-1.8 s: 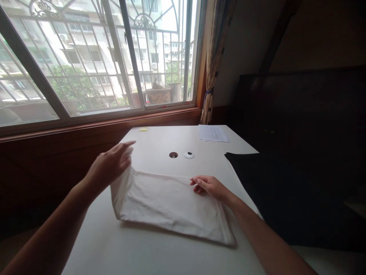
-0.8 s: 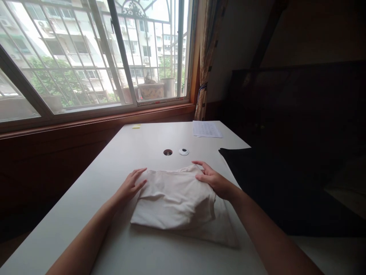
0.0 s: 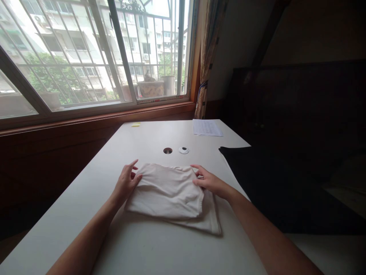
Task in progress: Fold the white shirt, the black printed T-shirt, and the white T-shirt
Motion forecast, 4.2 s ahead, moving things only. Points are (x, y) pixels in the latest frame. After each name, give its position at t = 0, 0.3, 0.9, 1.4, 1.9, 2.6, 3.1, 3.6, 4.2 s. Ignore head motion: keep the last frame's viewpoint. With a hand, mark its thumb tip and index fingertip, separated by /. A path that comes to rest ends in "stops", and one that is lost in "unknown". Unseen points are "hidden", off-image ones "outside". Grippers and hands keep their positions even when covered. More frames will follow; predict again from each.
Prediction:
white folded T-shirt: (172, 196) (171, 196) (183, 189) (179, 188) (172, 179) (175, 178) (173, 181) (167, 193) (165, 199)
left hand: (141, 174)/(139, 161) (134, 176)/(136, 172) (143, 184)/(150, 177) (149, 184)/(152, 184) (144, 188)/(147, 190) (141, 189)/(144, 191) (137, 189)/(139, 191) (138, 212)/(133, 212) (145, 200)/(148, 188)
right hand: (193, 181)/(190, 167) (195, 188)/(187, 171) (206, 174)/(203, 165) (189, 204)/(186, 197) (199, 180)/(187, 179) (173, 224)/(172, 218) (180, 226)/(178, 228) (192, 243)/(192, 239) (191, 227)/(184, 210)

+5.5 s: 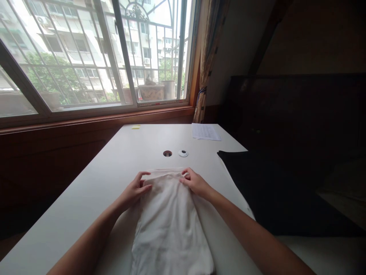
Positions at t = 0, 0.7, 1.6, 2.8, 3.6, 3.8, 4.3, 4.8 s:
white folded T-shirt: (169, 218) (169, 212) (168, 208) (168, 215) (164, 213) (163, 216) (168, 215) (169, 210)
left hand: (153, 185)/(151, 176) (153, 172)/(152, 163) (147, 202)/(147, 200) (138, 247)/(141, 223) (163, 178)/(163, 167) (186, 194)/(191, 181) (182, 189)/(189, 178) outside/(158, 249)
right hand: (181, 179)/(183, 177) (184, 165)/(183, 159) (195, 190)/(195, 188) (206, 242)/(202, 243) (186, 245)/(178, 218) (186, 246)/(179, 218) (200, 273)/(186, 237) (208, 257)/(203, 262)

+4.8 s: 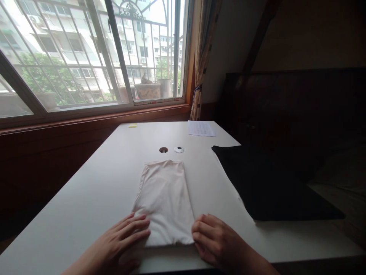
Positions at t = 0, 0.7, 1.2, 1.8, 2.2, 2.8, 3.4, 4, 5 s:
white folded T-shirt: (164, 202) (171, 203) (183, 204) (179, 201) (180, 201) (181, 203) (177, 200) (176, 201) (233, 175)
left hand: (137, 260)/(152, 236) (125, 218)/(133, 214) (148, 156)/(148, 155) (154, 166)/(154, 163) (151, 165)/(153, 166) (170, 172)/(170, 164) (154, 169)/(154, 160) (152, 166)/(150, 158) (202, 140)/(194, 129)
right hand: (199, 241)/(195, 245) (227, 196)/(237, 189) (196, 141)/(198, 138) (185, 161)/(186, 157) (187, 159)/(187, 155) (176, 170)/(173, 162) (189, 166)/(189, 160) (188, 177)/(191, 180) (252, 157)/(245, 147)

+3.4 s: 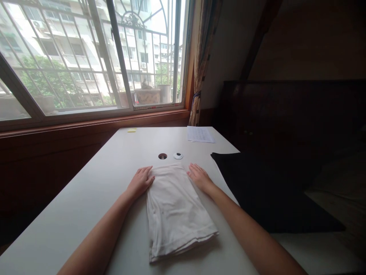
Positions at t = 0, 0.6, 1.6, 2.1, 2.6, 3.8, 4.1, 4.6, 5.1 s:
white folded T-shirt: (176, 209) (175, 210) (232, 185) (256, 183) (258, 186) (259, 184) (267, 183) (263, 186) (263, 186)
left hand: (153, 176)/(153, 167) (151, 173)/(149, 165) (202, 149)/(194, 137) (244, 194)/(253, 188) (268, 215)/(264, 215) (227, 161)/(228, 156) (226, 167)/(230, 160) (215, 172)/(225, 162) (196, 181)/(198, 173)
right hand: (189, 173)/(188, 167) (188, 186)/(190, 188) (252, 168)/(244, 156) (276, 182)/(276, 174) (288, 198)/(283, 184) (262, 162)/(260, 154) (235, 181)/(232, 168) (231, 209)/(227, 187) (224, 226)/(219, 204)

